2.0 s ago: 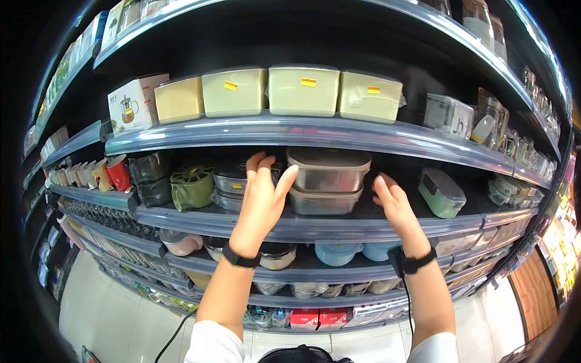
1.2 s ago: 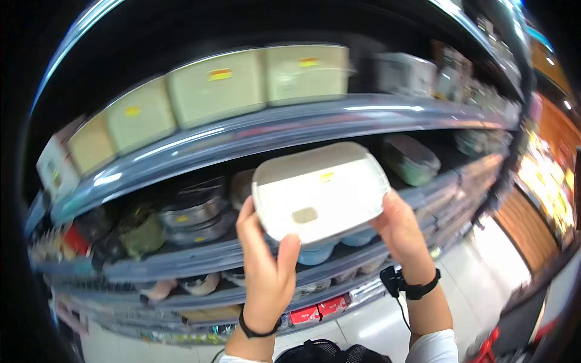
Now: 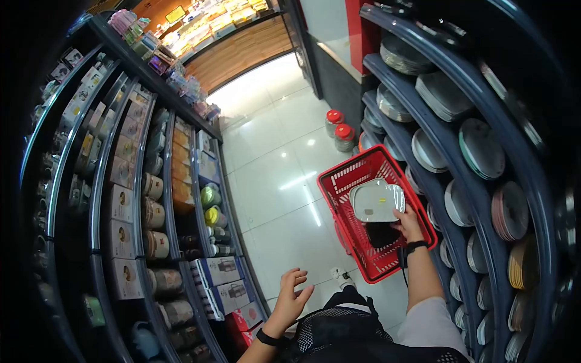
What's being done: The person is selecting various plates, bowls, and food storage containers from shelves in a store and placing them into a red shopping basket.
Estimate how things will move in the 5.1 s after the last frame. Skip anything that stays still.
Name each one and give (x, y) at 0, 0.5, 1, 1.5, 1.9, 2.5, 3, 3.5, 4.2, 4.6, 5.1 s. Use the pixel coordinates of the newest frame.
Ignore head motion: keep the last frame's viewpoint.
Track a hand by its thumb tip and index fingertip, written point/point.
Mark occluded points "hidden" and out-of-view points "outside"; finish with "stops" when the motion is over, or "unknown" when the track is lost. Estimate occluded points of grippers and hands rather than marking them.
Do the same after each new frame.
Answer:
steel food container with beige lid: outside outside outside outside outside hidden outside (312, 259) (384, 231) stops
left hand: (312, 286)/(305, 272) (289, 289)/(280, 278) (244, 316)/(234, 307) outside unknown
right hand: (392, 208)/(395, 200) (386, 193)/(389, 189) (349, 201)/(348, 202) (137, 357)/(134, 349) unknown

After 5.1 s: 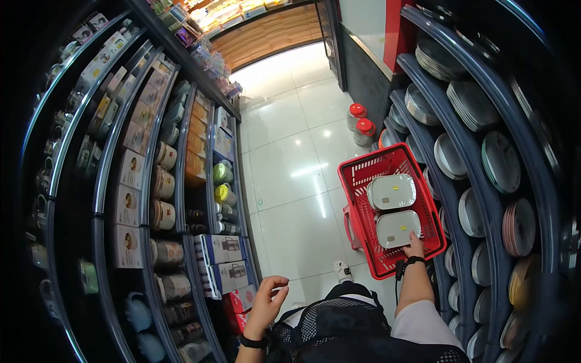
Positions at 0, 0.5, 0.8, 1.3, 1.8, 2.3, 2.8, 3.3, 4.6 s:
plastic-wrapped steel lunch box: outside outside outside outside outside outside outside (281, 308) (381, 222)
left hand: (285, 287)/(285, 280) (272, 298)/(273, 291) (230, 329)/(229, 324) outside unknown
right hand: (409, 229)/(408, 228) (385, 250)/(374, 250) (296, 237)/(297, 231) outside unknown

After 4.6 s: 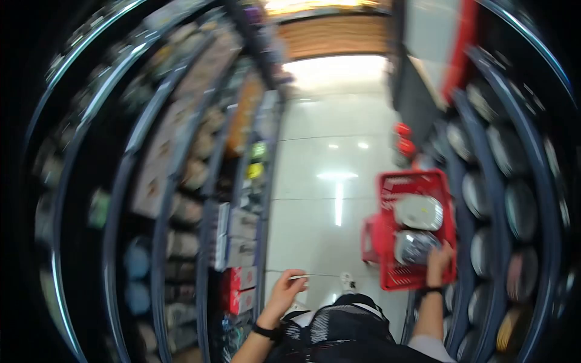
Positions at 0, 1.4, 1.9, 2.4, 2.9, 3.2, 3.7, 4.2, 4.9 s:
plastic-wrapped steel lunch box: (418, 248) hidden hidden (433, 266) (433, 266) (433, 266) (433, 266) (433, 266) (432, 258)
plastic-wrapped steel lunch box: hidden (103, 330) (96, 323) (117, 321) (296, 304) (414, 271) (441, 243) (440, 223) (436, 223)
left hand: (314, 278)/(316, 271) (105, 350)/(100, 353) (101, 342)/(95, 343) (119, 344)/(109, 337) (269, 326)/(253, 304) (397, 281)/(389, 259) (428, 244)/(427, 225) (431, 220)/(429, 208) (419, 250)/(414, 246)
right hand: (443, 255)/(453, 248) (94, 321)/(99, 309) (91, 324)/(89, 311) (115, 329)/(110, 310) (314, 316)/(323, 292) (432, 280)/(438, 265) (455, 246)/(461, 239) (451, 230)/(461, 226) (447, 263)/(452, 264)

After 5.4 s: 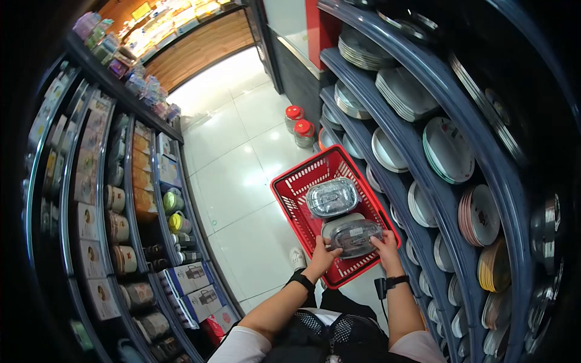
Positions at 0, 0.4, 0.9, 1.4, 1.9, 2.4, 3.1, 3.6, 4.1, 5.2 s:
plastic-wrapped steel lunch box: (355, 239) (338, 258) (209, 361) hidden hidden hidden hidden hidden hidden hidden
left hand: (340, 248)/(328, 240) (324, 275)/(309, 272) outside unknown
right hand: (371, 237)/(377, 229) (359, 253)/(357, 241) (220, 336)/(211, 322) unknown

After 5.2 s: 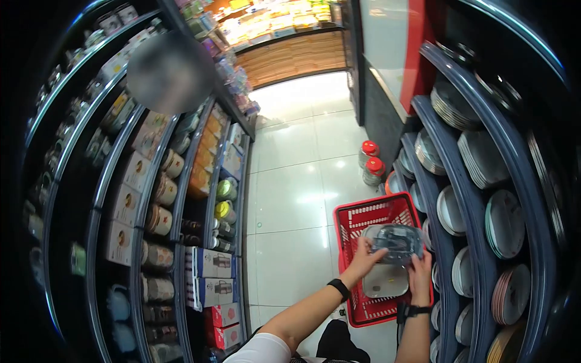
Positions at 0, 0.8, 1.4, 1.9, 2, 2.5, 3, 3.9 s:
plastic-wrapped steel lunch box: (396, 244) (154, 334) hidden hidden hidden hidden hidden hidden
left hand: (384, 248)/(372, 241) (153, 357)/(147, 349) unknown
right hand: (413, 255)/(418, 246) (182, 336)/(170, 321) unknown

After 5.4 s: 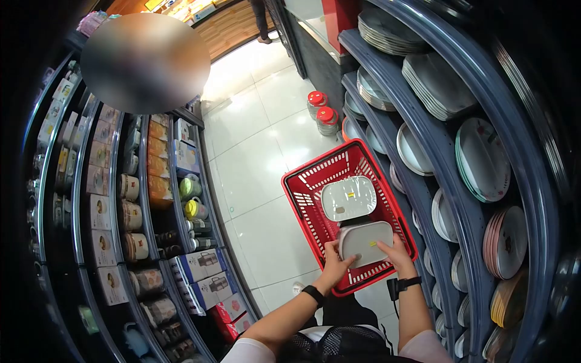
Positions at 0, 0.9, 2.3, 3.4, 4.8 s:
steel food container with beige lid: (349, 198) (349, 198) (349, 198) (349, 198) (355, 209)
steel food container with beige lid: (367, 243) (174, 337) hidden hidden hidden
left hand: (353, 253)/(338, 240) (203, 339)/(179, 321) unknown
right hand: (378, 241)/(382, 231) (230, 309)/(225, 280) unknown

